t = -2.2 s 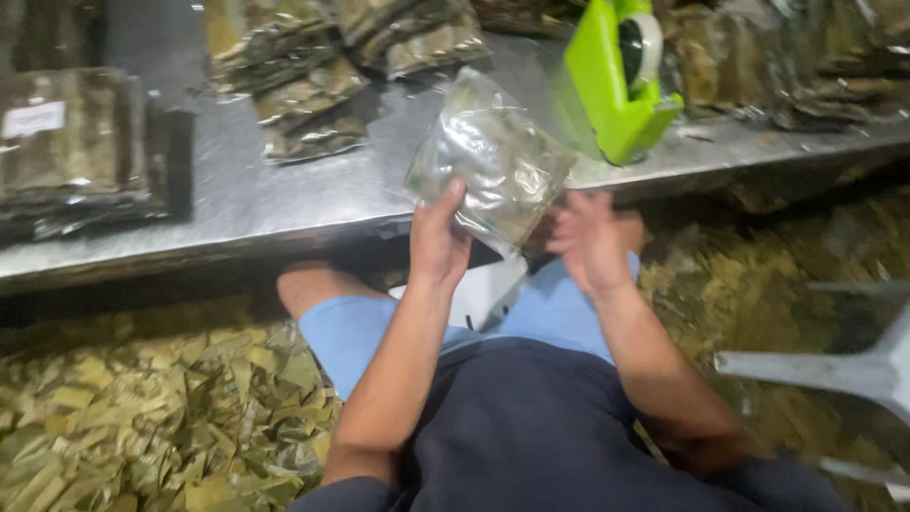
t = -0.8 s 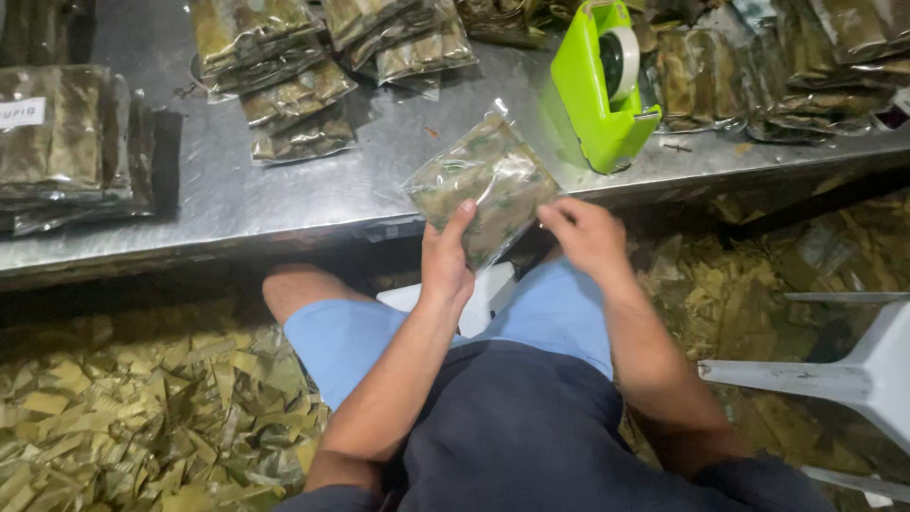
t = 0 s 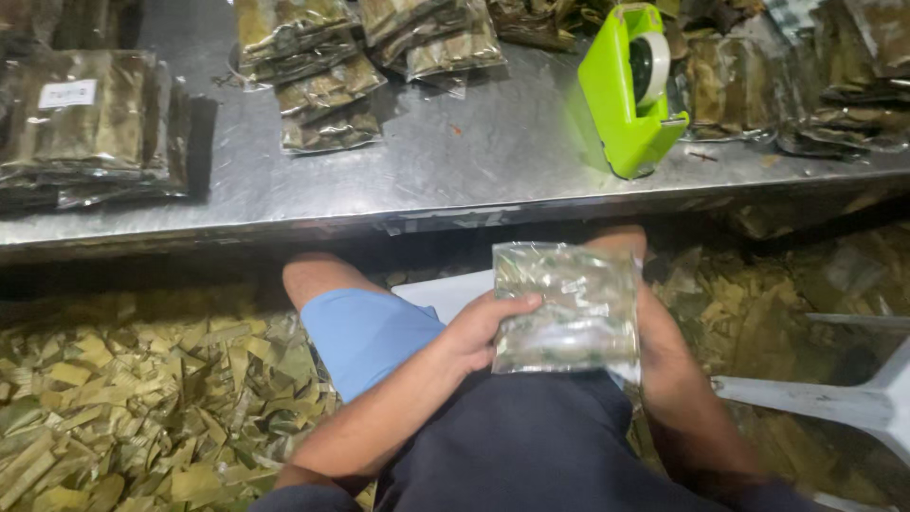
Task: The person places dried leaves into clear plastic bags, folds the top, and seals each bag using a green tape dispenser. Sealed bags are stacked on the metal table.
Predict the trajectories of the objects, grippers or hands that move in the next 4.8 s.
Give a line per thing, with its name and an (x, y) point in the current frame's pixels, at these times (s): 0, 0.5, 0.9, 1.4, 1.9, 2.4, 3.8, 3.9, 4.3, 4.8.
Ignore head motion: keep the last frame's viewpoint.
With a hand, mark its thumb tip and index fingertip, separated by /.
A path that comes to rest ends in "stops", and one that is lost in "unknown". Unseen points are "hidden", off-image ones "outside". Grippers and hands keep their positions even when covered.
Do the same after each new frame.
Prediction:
clear plastic bag of dried leaves: (564, 309) outside outside outside stops
clear plastic bag of dried leaves: (728, 88) (728, 88) (728, 88) (772, 102) (850, 222) (634, 291) (520, 142) (520, 143) (521, 149) (537, 150)
left hand: (532, 295)/(550, 290) outside (390, 53)/outside (424, 68)/(420, 24) (581, 222)/(593, 186) (589, 376)/(579, 312) (484, 210)/(511, 198) (483, 225)/(507, 204) (484, 268)/(500, 243) (440, 218)/(438, 193)
right hand: (576, 256)/(573, 246) (571, 319)/(566, 309) (737, 181)/(758, 135) (724, 148)/(742, 95) (856, 249)/(872, 237) (651, 299)/(635, 281) (559, 199)/(542, 188) (557, 216)/(545, 200) (555, 239)/(538, 209) (604, 239)/(614, 218)

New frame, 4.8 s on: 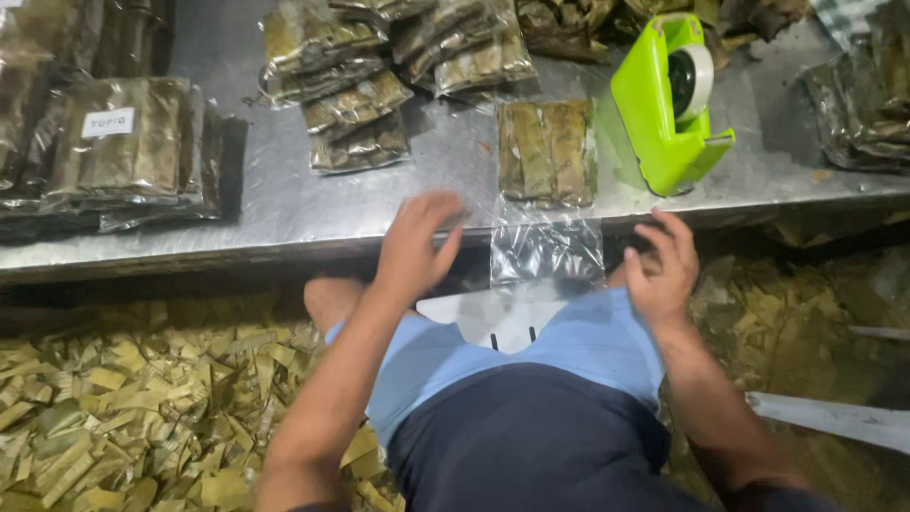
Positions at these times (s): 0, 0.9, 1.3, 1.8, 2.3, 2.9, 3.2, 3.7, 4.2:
clear plastic bag of dried leaves: (546, 154) (546, 154) (546, 154) (546, 154) (546, 154) (546, 154) (598, 170) (603, 181) (595, 153)
left hand: (457, 228)/(456, 204) (462, 148)/(463, 108) (500, 315)/(497, 306) (548, 370)/(524, 371) (538, 363)/(528, 355) (494, 310)/(491, 298) (505, 264)/(532, 208) (526, 259)/(548, 233) (509, 248)/(540, 221)
right hand: (624, 249)/(634, 228) (640, 324)/(643, 318) (564, 298)/(565, 293) (526, 317)/(538, 324) (508, 312)/(523, 322) (606, 310)/(607, 298) (593, 284)/(596, 220) (573, 270)/(567, 239) (574, 248)/(563, 223)

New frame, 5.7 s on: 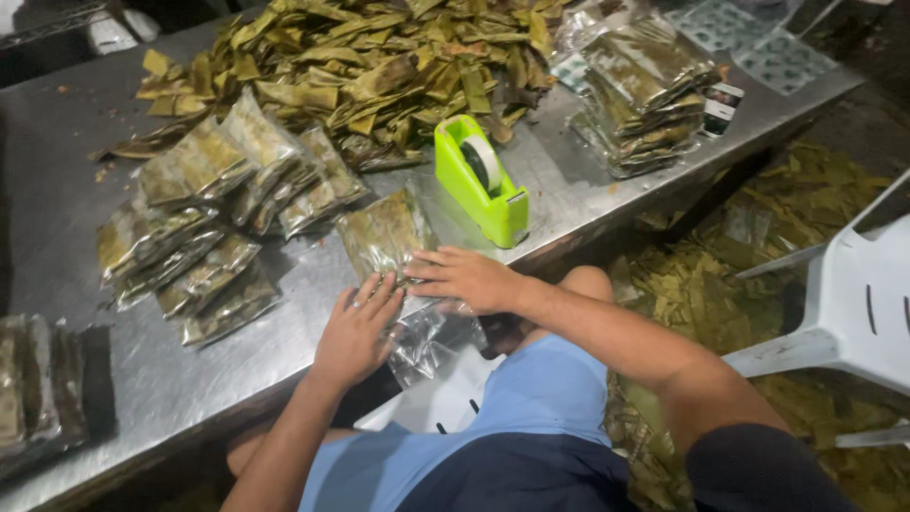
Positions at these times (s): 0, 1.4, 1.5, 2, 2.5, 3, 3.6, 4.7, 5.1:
clear plastic bag of dried leaves: (387, 239) (379, 250) (380, 249) (374, 251) (397, 290) (464, 272) (408, 254) (396, 232) (400, 238)
left hand: (396, 332)/(399, 288) (312, 247)/(314, 250) (313, 250)/(314, 255) (339, 238)/(320, 230) (386, 282)/(370, 254) (360, 308)/(379, 264) (394, 261)/(383, 249) (386, 244)/(370, 236) (389, 249)/(373, 240)
right hand: (447, 310)/(410, 286) (370, 206)/(391, 220) (367, 211)/(385, 223) (365, 213)/(385, 217) (463, 230)/(448, 214) (479, 276)/(463, 264) (497, 154)/(499, 168) (498, 175)/(507, 186) (508, 171)/(512, 180)

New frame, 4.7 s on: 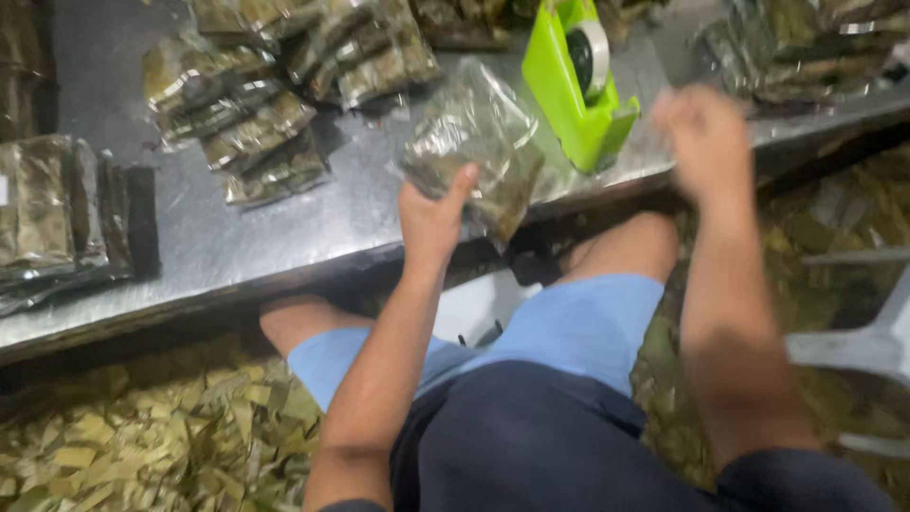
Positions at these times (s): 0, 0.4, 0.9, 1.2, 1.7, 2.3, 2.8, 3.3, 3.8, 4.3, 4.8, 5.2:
clear plastic bag of dried leaves: (473, 149) (478, 157) (475, 156) (466, 155) (467, 183) (469, 173) (454, 182) (456, 193) (448, 209) (451, 219) (500, 241) (483, 211)
left hand: (472, 166)/(454, 151) (473, 173)/(455, 157) (473, 176)/(456, 160) (467, 177)/(445, 159) (456, 184)/(432, 162) (460, 189)/(442, 168) (444, 192)/(433, 173) (439, 198)/(431, 175) (420, 210)/(421, 188) (412, 220)/(423, 194) (447, 229)/(478, 222) (447, 268)/(449, 220)
right hand: (627, 112)/(630, 127) (631, 108)/(631, 120) (581, 192)/(583, 200) (515, 183)/(538, 191) (628, 94)/(623, 114) (552, 185)/(555, 194) (570, 201)/(593, 200) (628, 147)/(632, 162) (527, 217)/(544, 216) (514, 219)/(535, 223) (542, 211)/(494, 205) (574, 223)/(528, 198)

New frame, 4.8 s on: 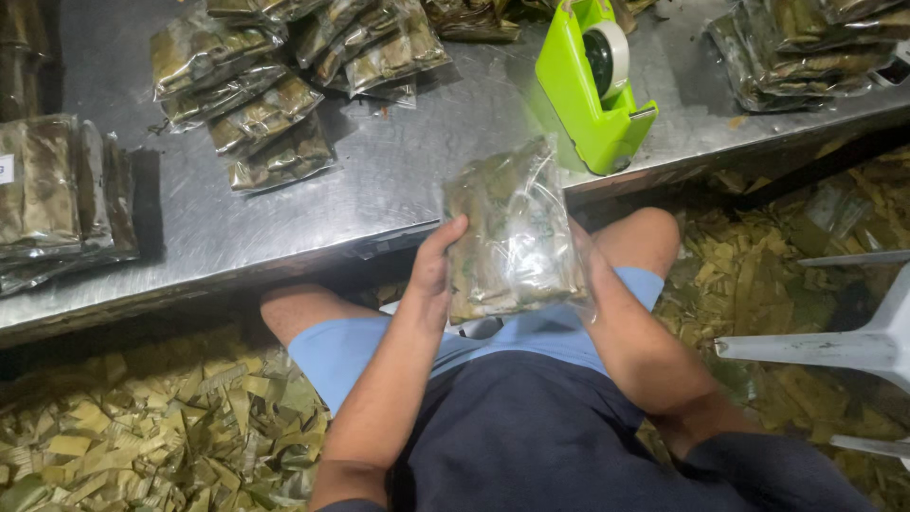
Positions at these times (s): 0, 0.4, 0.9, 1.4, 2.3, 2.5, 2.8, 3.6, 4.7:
clear plastic bag of dried leaves: (512, 235) (496, 204) (515, 243) (496, 198) (534, 260) (551, 271) (544, 272) outside outside
left hand: (459, 221)/(489, 215) (459, 259)/(462, 212) (492, 260)/(493, 238) (480, 221)/(471, 195) (502, 267)/(515, 247) (516, 285)/(525, 257) (526, 293)/(528, 264) (331, 27)/outside (418, 53)/outside
right hand: (555, 205)/(507, 198) (589, 218)/(542, 192) (657, 75)/(650, 94) (632, 201)/(632, 216) (574, 256)/(570, 251) (604, 211)/(607, 206) (598, 225)/(607, 177) (678, 251)/(674, 243) unknown

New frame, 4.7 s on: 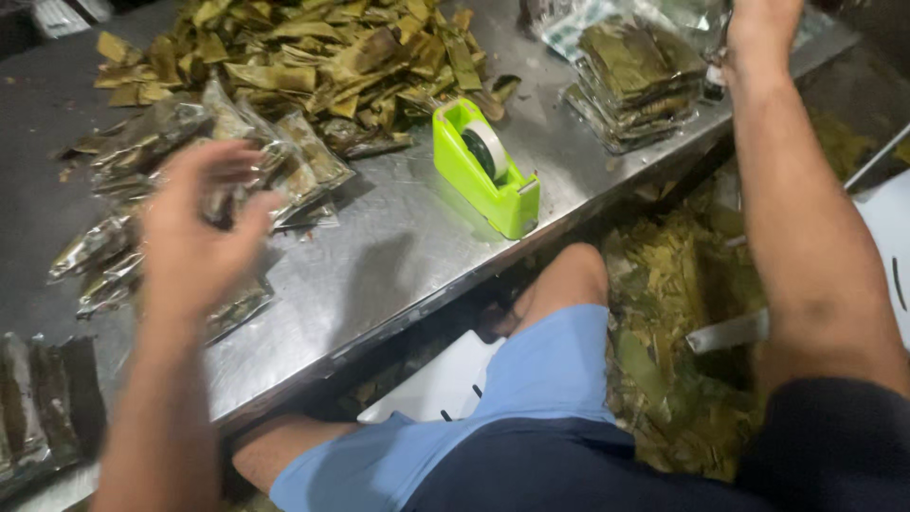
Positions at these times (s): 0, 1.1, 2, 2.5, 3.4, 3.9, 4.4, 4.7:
clear plastic bag of dried leaves: hidden (336, 265) (442, 359) (385, 247) (373, 247) (374, 239) (367, 248) (360, 253)
left hand: (275, 194)/(242, 149) (357, 289)/(328, 274) (392, 318)/(381, 306) (399, 327)/(406, 308) (371, 345)/(370, 307) (386, 326)/(388, 292) (378, 324)/(379, 316) (347, 285)/(367, 300)

